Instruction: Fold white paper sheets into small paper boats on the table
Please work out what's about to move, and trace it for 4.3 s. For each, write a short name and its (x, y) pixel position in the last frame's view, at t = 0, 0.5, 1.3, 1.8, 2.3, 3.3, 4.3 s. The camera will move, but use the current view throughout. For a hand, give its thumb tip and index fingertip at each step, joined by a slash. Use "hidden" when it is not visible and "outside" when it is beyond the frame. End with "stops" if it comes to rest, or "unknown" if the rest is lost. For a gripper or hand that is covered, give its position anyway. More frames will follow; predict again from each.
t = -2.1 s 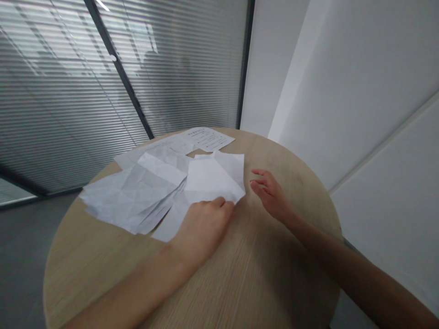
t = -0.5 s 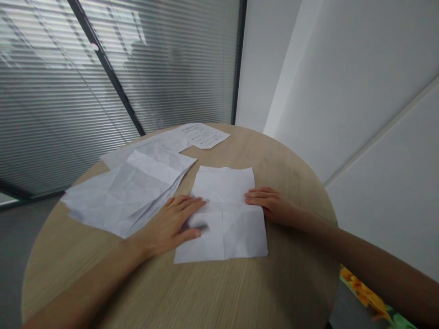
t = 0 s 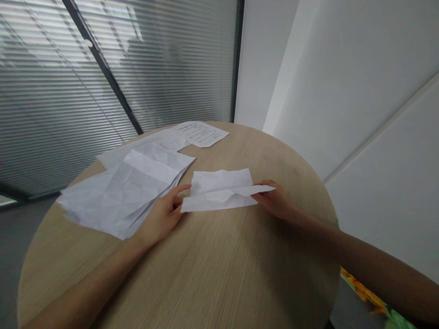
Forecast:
white paper sheet: (222, 191) (223, 190) (225, 195) (221, 206) (221, 206) (212, 197) (211, 196)
left hand: (190, 203)/(192, 187) (209, 198)/(214, 177) (212, 214)/(225, 208) (195, 232)/(212, 207) (207, 257)/(212, 207) (196, 209)/(206, 190) (202, 217)/(198, 191)
right hand: (253, 194)/(254, 199) (246, 200)/(233, 178) (241, 226)/(234, 192) (246, 258)/(224, 212) (247, 227)/(230, 204) (227, 198)/(223, 176) (221, 201)/(219, 169)

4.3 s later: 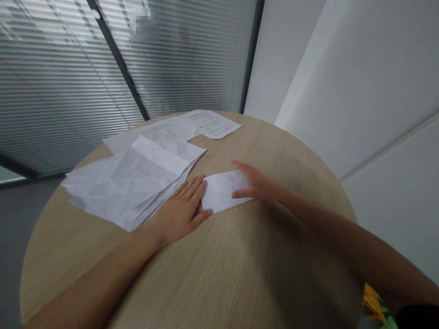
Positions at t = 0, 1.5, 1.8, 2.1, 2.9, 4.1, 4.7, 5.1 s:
left hand: (211, 212)/(207, 184) (216, 214)/(210, 216) (214, 212)/(223, 204) (219, 228)/(228, 212) (206, 209)/(213, 193) (233, 227)/(220, 207) (218, 201)/(217, 190) (216, 201)/(218, 190)
right hand: (231, 197)/(230, 163) (240, 204)/(246, 206) (239, 198)/(236, 185) (243, 201)/(238, 200) (233, 225)/(235, 196) (237, 209)/(233, 207) (237, 190)/(229, 175) (240, 196)/(230, 193)

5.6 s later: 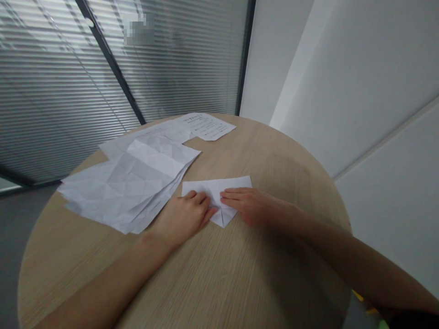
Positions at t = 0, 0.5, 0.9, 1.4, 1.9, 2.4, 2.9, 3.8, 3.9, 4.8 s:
white paper sheet: (219, 196) (219, 199) (221, 199) (222, 200) (220, 185) (220, 190) (220, 192) (220, 191) (220, 191) (215, 188)
left hand: (214, 210)/(207, 208) (213, 209)/(191, 208) (215, 211)/(201, 203) (215, 210)/(208, 202) (202, 200)/(211, 190) (206, 204)/(208, 202) (202, 198)/(206, 192) (207, 207)/(207, 203) (211, 208)/(209, 198) (217, 192)/(221, 188)
right hand: (238, 211)/(221, 203) (242, 197)/(248, 199) (241, 196)/(238, 172) (244, 190)/(242, 187) (249, 184)/(246, 190) (245, 204)/(246, 200) (248, 192)/(245, 191) (250, 197)/(247, 202) (250, 194)/(248, 201) (222, 199)/(217, 189)

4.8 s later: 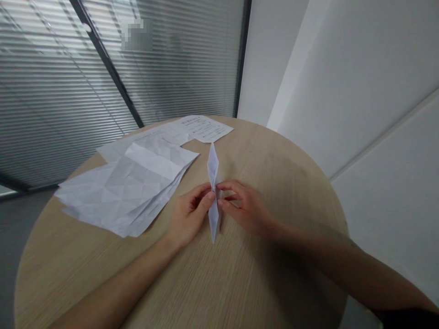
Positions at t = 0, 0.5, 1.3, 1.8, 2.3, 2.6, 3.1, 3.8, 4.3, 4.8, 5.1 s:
white paper sheet: (213, 190) (220, 194) (219, 202) (219, 204) (220, 205) (220, 205) (220, 205) (220, 203) (221, 208) stops
left hand: (215, 194)/(219, 190) (215, 203)/(210, 211) (196, 206)/(208, 204) (213, 215)/(220, 203) (211, 212)/(217, 210) (216, 206)/(217, 212) (215, 212)/(217, 209) (211, 211)/(216, 210) (204, 203)/(211, 198) (209, 206)/(212, 203) (208, 205)/(210, 196)
right hand: (220, 201)/(215, 190) (224, 199)/(224, 189) (242, 197)/(232, 199) (229, 215)/(233, 211) (228, 215)/(227, 214) (229, 213)/(226, 216) (234, 218)/(229, 218) (231, 219)/(227, 204) (233, 197)/(228, 188) (237, 201)/(234, 194) (238, 204)/(237, 198)

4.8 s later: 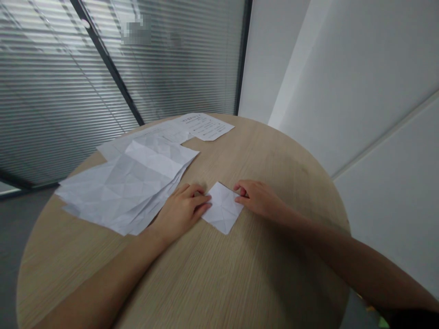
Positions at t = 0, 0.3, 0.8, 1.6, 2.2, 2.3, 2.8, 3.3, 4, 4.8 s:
white paper sheet: (222, 207) (221, 208) (217, 190) (223, 196) (222, 198) (222, 199) (221, 203) (223, 203) (223, 203) (221, 208)
left hand: (209, 204)/(212, 201) (208, 204)/(210, 194) (197, 197)/(201, 199) (223, 213)/(222, 191) (220, 206)/(215, 188) (220, 206)/(215, 189) (221, 212)/(224, 196) (220, 215)/(217, 202) (208, 202)/(206, 193) (209, 203)/(206, 207)
right hand: (237, 199)/(235, 193) (238, 203)/(238, 196) (238, 188)/(237, 195) (233, 200)/(224, 191) (233, 204)/(223, 192) (232, 204)/(221, 192) (228, 205)/(216, 182) (231, 204)/(228, 192) (234, 198)/(236, 196) (228, 200)/(230, 201)

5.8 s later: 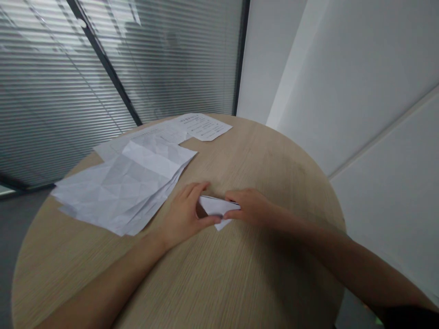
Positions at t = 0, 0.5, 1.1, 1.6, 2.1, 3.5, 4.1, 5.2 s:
white paper sheet: (219, 209) (216, 191) (221, 194) (216, 197) (224, 198) (215, 207) (217, 209) (217, 199)
left hand: (219, 217)/(213, 187) (202, 195)/(198, 177) (207, 196)/(200, 193) (220, 208)/(214, 193) (212, 213)/(218, 185) (205, 201)/(207, 199) (209, 204)/(211, 195) (210, 205)/(211, 189)
right hand: (222, 218)/(226, 208) (225, 195)/(224, 199) (225, 192)/(233, 196) (215, 206)/(213, 192) (219, 201)/(217, 191) (221, 200)/(225, 196) (231, 204)/(228, 201) (225, 201)/(223, 190)

